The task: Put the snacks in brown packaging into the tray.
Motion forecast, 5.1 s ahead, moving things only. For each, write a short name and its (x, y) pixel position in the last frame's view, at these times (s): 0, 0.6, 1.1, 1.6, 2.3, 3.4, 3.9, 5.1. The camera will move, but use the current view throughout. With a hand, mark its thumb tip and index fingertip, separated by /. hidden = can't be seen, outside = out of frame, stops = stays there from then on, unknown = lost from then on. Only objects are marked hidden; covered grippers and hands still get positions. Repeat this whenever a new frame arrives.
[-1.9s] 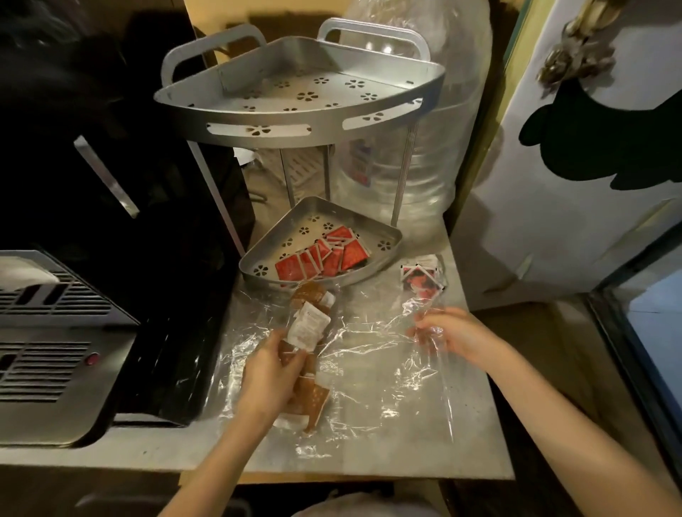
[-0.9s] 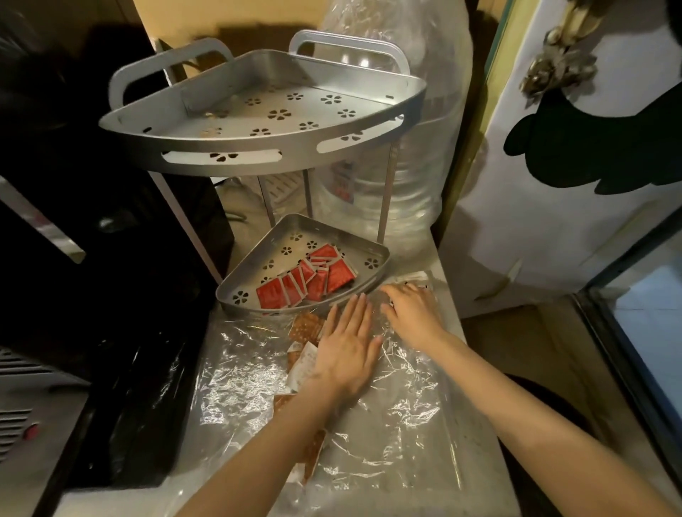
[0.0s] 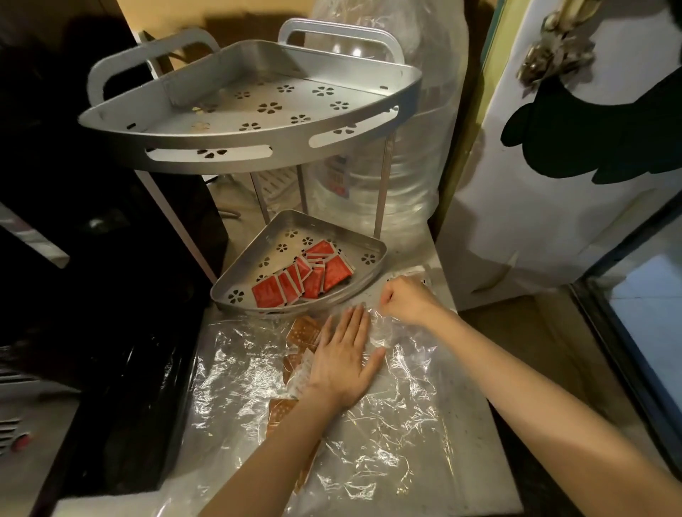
bunch of brown snack packets: (295, 384) (295, 384) (295, 384) (295, 384) (295, 384) (295, 384) (301, 383) (311, 375)
clear plastic bag: (368, 405) (368, 406) (363, 417) (351, 407) (359, 411) (369, 420) (354, 427) (360, 402)
left hand: (386, 348)/(368, 305) (389, 353)/(369, 304) (384, 355)/(383, 355) (388, 411)/(390, 407) (388, 434)/(390, 389) (399, 425)/(391, 382) (301, 430)/(272, 403) (301, 442)/(280, 429)
right hand: (386, 305)/(381, 312) (420, 295)/(425, 296) (430, 295)/(434, 299) (386, 354)/(410, 364) (424, 377)/(426, 393) (484, 352)/(498, 324) (326, 351)/(326, 312) (314, 366)/(320, 329)

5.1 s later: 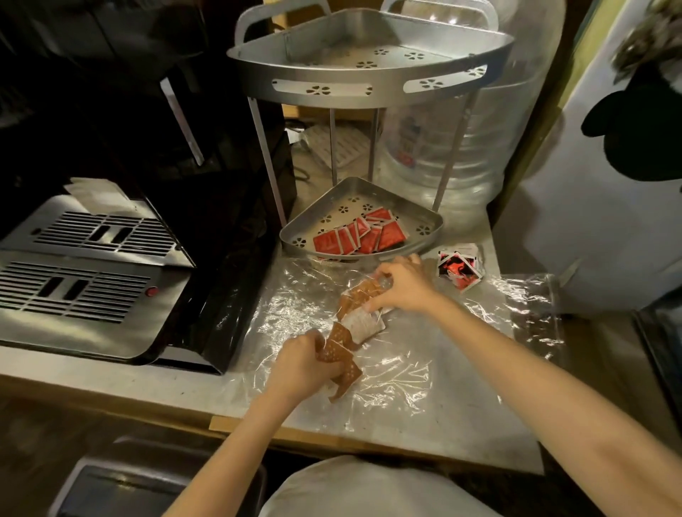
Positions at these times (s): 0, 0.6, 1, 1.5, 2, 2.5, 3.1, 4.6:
bunch of brown snack packets: (352, 328) (359, 296) (369, 306) (366, 314) (366, 318) (363, 328) (373, 331) (413, 315)
clear plastic bag: (400, 346) (387, 341) (398, 356) (408, 363) (407, 367) (391, 364) (388, 359) (425, 367)
left hand: (342, 367)/(326, 353) (335, 306)/(325, 296) (332, 303)/(345, 305) (339, 306)/(353, 312) (329, 304)/(346, 308) (301, 298)/(335, 311) (329, 314)/(333, 299) (389, 311)/(387, 301)
right hand: (362, 308)/(370, 280) (386, 276)/(393, 253) (386, 293)/(395, 284) (370, 301)/(380, 293) (371, 273)/(368, 263) (335, 308)/(330, 269) (341, 307)/(339, 300) (441, 250)/(447, 253)

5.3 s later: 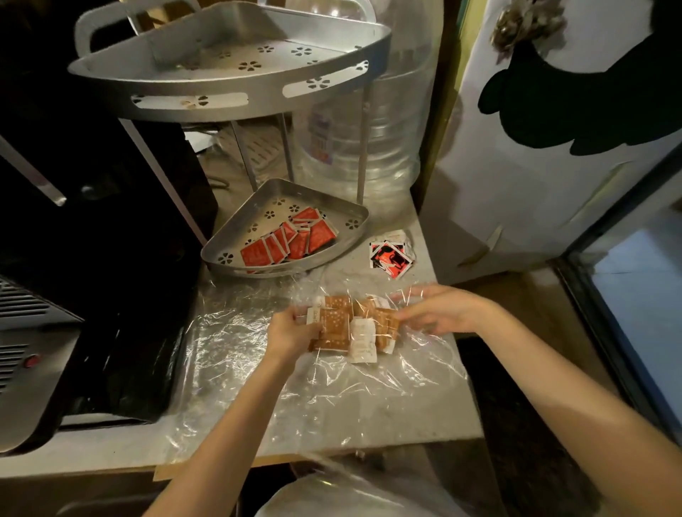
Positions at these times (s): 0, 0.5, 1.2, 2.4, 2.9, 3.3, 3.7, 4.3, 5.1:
bunch of brown snack packets: (354, 325) (360, 329) (393, 212) hidden outside outside (238, 11) (238, 5) (233, 21)
clear plastic bag: (373, 378) (374, 392) (416, 286) hidden outside outside outside outside outside
left hand: (319, 329)/(318, 315) (339, 333)/(341, 325) (375, 212)/(378, 195) unknown
right hand: (392, 322)/(387, 307) (370, 336)/(377, 328) (426, 227)/(423, 203) unknown

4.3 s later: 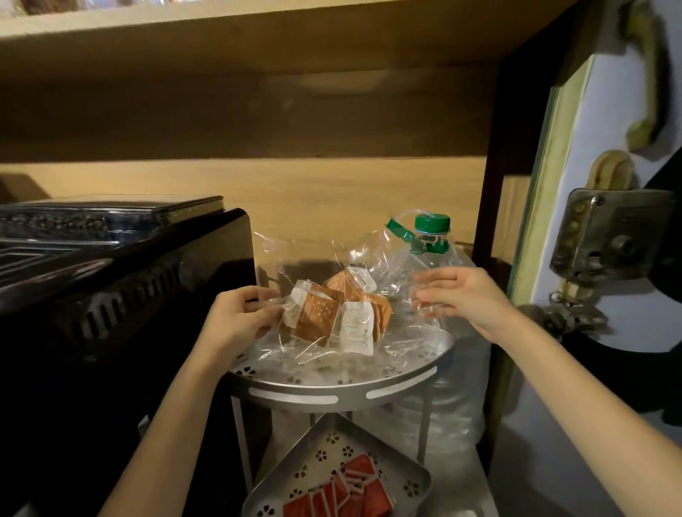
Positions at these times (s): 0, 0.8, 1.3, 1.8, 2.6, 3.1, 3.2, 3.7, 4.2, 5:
bunch of brown snack packets: (339, 311) (335, 328) (330, 329) (331, 301) (333, 338) (331, 344) (329, 341) (339, 331) (342, 362) (342, 362)
clear plastic bag: (341, 304) (340, 267) (344, 270) (350, 228) (352, 237) (363, 211) (359, 200) (355, 163) (354, 151) (387, 188)
left hand: (283, 307)/(281, 292) (280, 267)/(265, 254) (275, 305)/(276, 296) (271, 246)/(275, 239) (275, 289)/(264, 272) (268, 260)/(267, 254) (267, 253)/(266, 245) (260, 227)/(258, 220) (259, 225)/(258, 218) (267, 182)/(273, 165)
right hand: (417, 298)/(412, 281) (430, 269)/(429, 257) (418, 329)/(409, 302) (425, 241)/(417, 239) (418, 266)/(417, 250) (420, 273)/(415, 265) (423, 265)/(417, 256) (428, 231)/(422, 224) (437, 211)/(429, 204) (476, 174)/(467, 166)

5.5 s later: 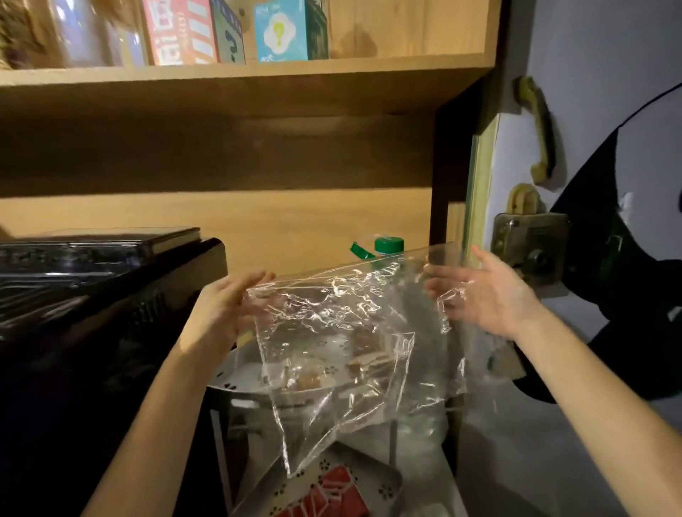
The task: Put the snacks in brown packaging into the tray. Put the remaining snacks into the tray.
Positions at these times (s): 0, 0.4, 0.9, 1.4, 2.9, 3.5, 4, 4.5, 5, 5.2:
clear plastic bag: (357, 336) (358, 454) outside outside outside stops
red and black snack packet: hidden outside outside outside outside outside outside (428, 385) (345, 331) (347, 353)
red and black snack packet: hidden outside outside outside outside outside outside (397, 414) (310, 347) (316, 370)
left hand: (265, 273)/(278, 278) (310, 389)/(314, 359) outside outside outside/(415, 501) outside outside (386, 407)/(393, 390) (296, 347)/(301, 334) (301, 371)/(306, 362)
right hand: (463, 242)/(425, 271) (459, 335)/(446, 329) (400, 444)/(385, 446) outside outside/(436, 490) outside outside (435, 382)/(429, 383) (357, 329)/(354, 317) (357, 347)/(355, 339)

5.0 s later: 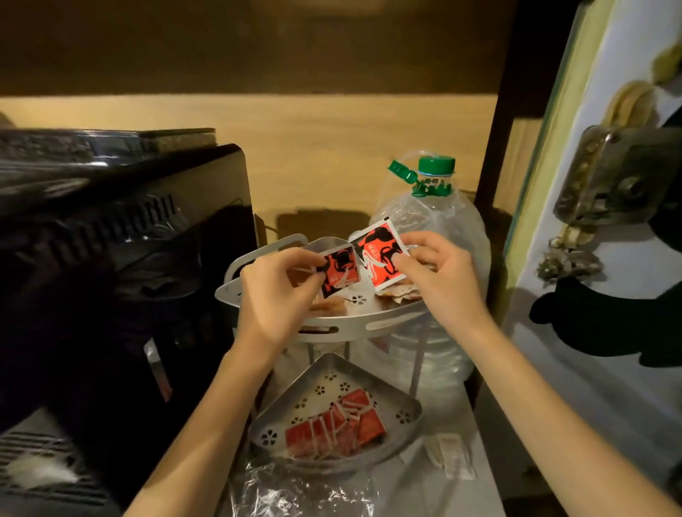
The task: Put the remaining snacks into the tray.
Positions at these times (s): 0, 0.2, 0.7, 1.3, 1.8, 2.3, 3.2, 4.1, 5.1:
red and black snack packet: (380, 254) (382, 279) (382, 413) (362, 421) (364, 423) stops
red and black snack packet: (338, 270) (344, 294) (341, 417) (334, 404) stops
small white sachet: (455, 456) (455, 456) (455, 456) (455, 456) (455, 456) (458, 457) (476, 357) (362, 302) (367, 279)
small white sachet: (434, 450) (434, 450) (434, 450) (434, 450) (434, 450) (443, 450) (450, 350) (328, 294) (330, 277)
left hand: (322, 269)/(327, 255) (326, 295)/(333, 285) (323, 418)/(331, 412) (322, 412)/(321, 407) (406, 410)/(414, 401) (443, 460)/(442, 455) (448, 340)/(465, 339) (326, 281)/(327, 275) outside/(240, 507)
right hand: (393, 254)/(392, 239) (393, 274)/(391, 264) (392, 402)/(386, 399) (368, 411)/(373, 412) (436, 413)/(430, 400) (454, 461)/(462, 429) (474, 335)/(471, 335) (354, 285)/(352, 279) outside/(386, 497)

